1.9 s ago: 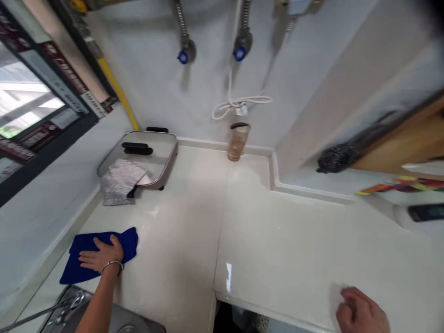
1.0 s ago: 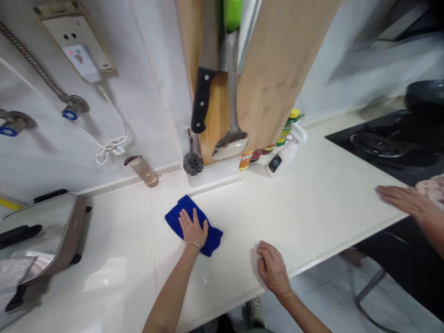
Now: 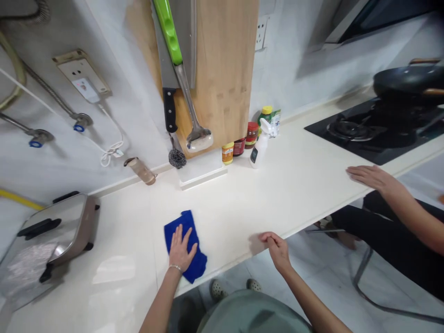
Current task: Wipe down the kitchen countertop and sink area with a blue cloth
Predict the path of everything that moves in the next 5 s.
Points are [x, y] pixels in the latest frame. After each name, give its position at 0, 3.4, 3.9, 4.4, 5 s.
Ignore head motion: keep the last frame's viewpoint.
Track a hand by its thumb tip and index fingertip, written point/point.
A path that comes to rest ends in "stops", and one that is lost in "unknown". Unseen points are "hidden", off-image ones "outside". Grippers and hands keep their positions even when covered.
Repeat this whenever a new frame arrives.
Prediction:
blue cloth: [185, 245] [231, 242] hidden hidden [143, 324]
left hand: [193, 244]/[190, 230] outside outside outside outside
right hand: [266, 238]/[262, 241] [243, 253]/[229, 248] unknown

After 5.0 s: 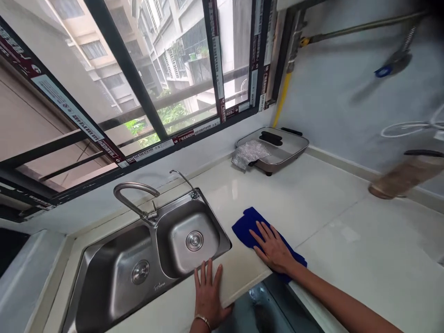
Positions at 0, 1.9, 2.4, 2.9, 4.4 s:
blue cloth: [264, 240] hidden hidden outside outside
left hand: [227, 307]/[220, 268] [236, 315]/[221, 271] [234, 312]/[221, 271] [228, 298]/[220, 264] [228, 284]/[222, 256]

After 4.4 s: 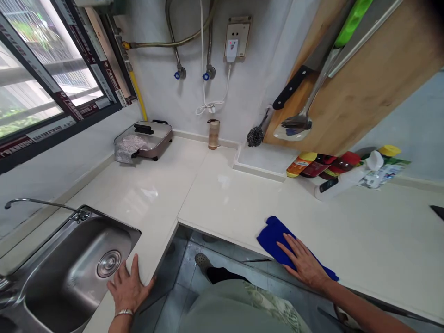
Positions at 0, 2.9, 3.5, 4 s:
blue cloth: [291, 250] [219, 177] [169, 226] [113, 332]
right hand: [283, 261]/[277, 242] [211, 177]/[216, 169] [162, 234]/[159, 221] outside

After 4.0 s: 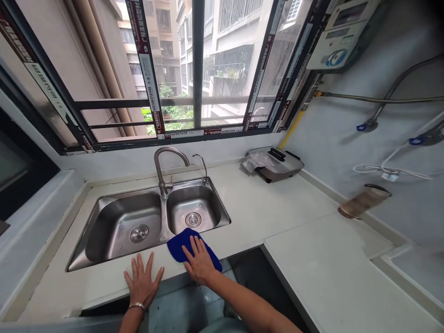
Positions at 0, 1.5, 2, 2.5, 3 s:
blue cloth: [194, 251] [254, 186] [220, 177] [220, 185] [237, 219]
right hand: [185, 264]/[184, 245] [247, 186]/[253, 181] [215, 178]/[216, 171] [216, 187]/[215, 179] [233, 222]/[228, 211]

